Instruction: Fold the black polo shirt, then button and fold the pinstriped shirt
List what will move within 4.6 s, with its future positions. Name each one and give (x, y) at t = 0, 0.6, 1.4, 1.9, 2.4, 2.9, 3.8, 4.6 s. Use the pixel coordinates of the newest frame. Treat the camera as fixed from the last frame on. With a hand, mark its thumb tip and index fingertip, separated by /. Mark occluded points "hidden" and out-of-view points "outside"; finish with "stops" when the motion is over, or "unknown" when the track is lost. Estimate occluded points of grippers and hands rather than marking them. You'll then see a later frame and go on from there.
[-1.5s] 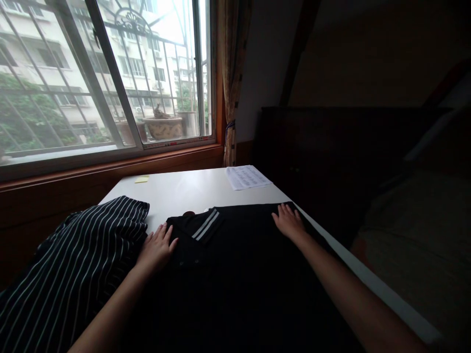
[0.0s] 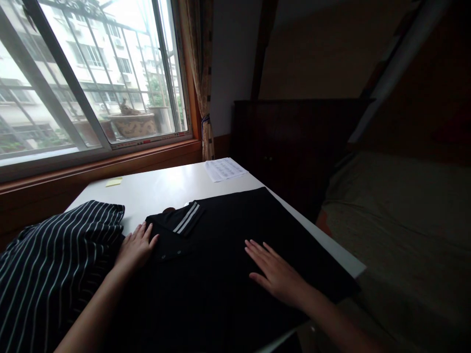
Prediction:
black polo shirt: (217, 263) (217, 263) (217, 263) (217, 263) (220, 256) (219, 253) (218, 250) (225, 259)
left hand: (156, 237)/(151, 224) (156, 236)/(150, 224) (157, 236)/(151, 225) (156, 237)/(153, 225) (158, 234)/(153, 223) (156, 227)/(153, 221) (153, 215)/(152, 216) (147, 212)/(145, 211)
right hand: (253, 277)/(245, 249) (304, 246)/(301, 228) (258, 201)/(260, 196) (257, 193)/(259, 190) (257, 192)/(257, 188) (257, 190)/(257, 187) (262, 186)/(261, 186) (289, 182)/(286, 181)

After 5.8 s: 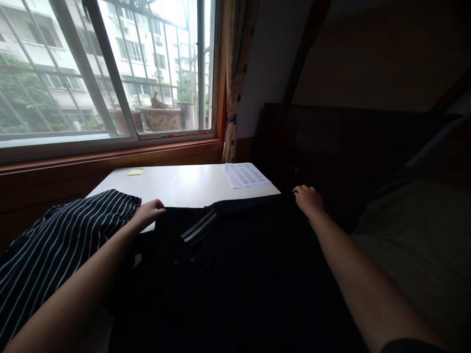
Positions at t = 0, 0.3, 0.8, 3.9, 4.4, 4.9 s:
left hand: (166, 210)/(164, 210) (167, 212)/(165, 213) (171, 212)/(174, 208) unknown
right hand: (295, 193)/(293, 192) (290, 195)/(287, 195) (232, 211)/(228, 203) unknown

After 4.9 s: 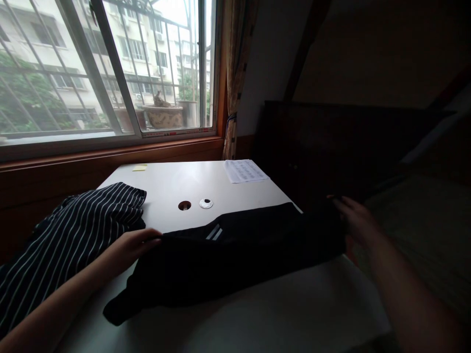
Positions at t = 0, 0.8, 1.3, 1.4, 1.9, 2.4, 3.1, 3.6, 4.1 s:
black polo shirt: (235, 257) (231, 250) stops
left hand: (161, 243)/(163, 241) (166, 237)/(165, 239) (190, 221)/(188, 220) (205, 218)/(205, 216) (222, 218)/(227, 216) (228, 223)/(232, 214) (237, 231)/(240, 219) (256, 260)/(261, 242) (258, 261)/(263, 244)

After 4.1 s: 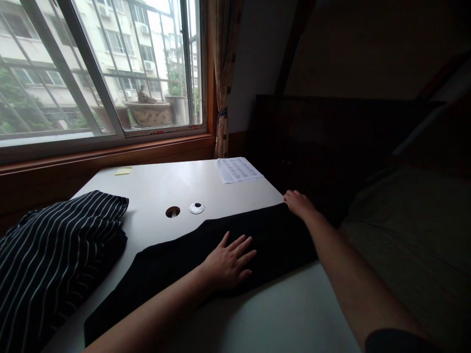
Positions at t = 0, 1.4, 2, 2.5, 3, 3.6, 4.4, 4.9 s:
left hand: (253, 274)/(258, 252) (234, 248)/(234, 229) (234, 249)/(234, 229) (249, 282)/(250, 256) (236, 307)/(238, 275) (101, 320)/(102, 289) (98, 322)/(98, 289) (101, 309)/(113, 293)
right hand: (285, 202)/(284, 203) (278, 217)/(278, 207) (247, 229)/(243, 214) (279, 217)/(279, 207) (264, 246)/(258, 228) (234, 247)/(224, 234) (148, 256)/(151, 249) (150, 253)/(153, 246)

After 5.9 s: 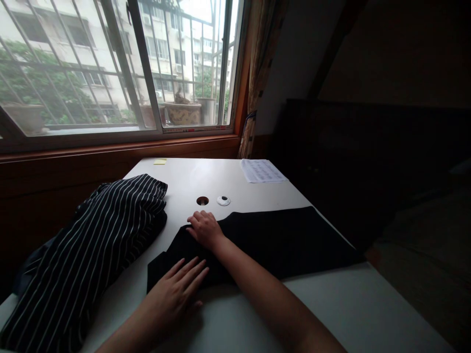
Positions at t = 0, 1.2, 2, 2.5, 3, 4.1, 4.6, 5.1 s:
left hand: (200, 301)/(212, 271) (210, 255)/(207, 233) (220, 274)/(220, 250) stops
right hand: (187, 230)/(189, 222) (216, 236)/(214, 219) (221, 260)/(220, 238) (253, 249)/(251, 229) (303, 225)/(303, 214) (304, 214)/(303, 205) (282, 248)/(277, 228) (336, 241)/(333, 227)

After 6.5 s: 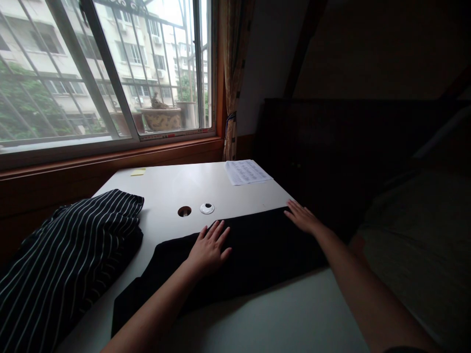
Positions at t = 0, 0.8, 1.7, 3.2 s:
left hand: (232, 250)/(231, 228) (232, 250)/(231, 228) (232, 250)/(231, 229) (187, 307)/(199, 276)

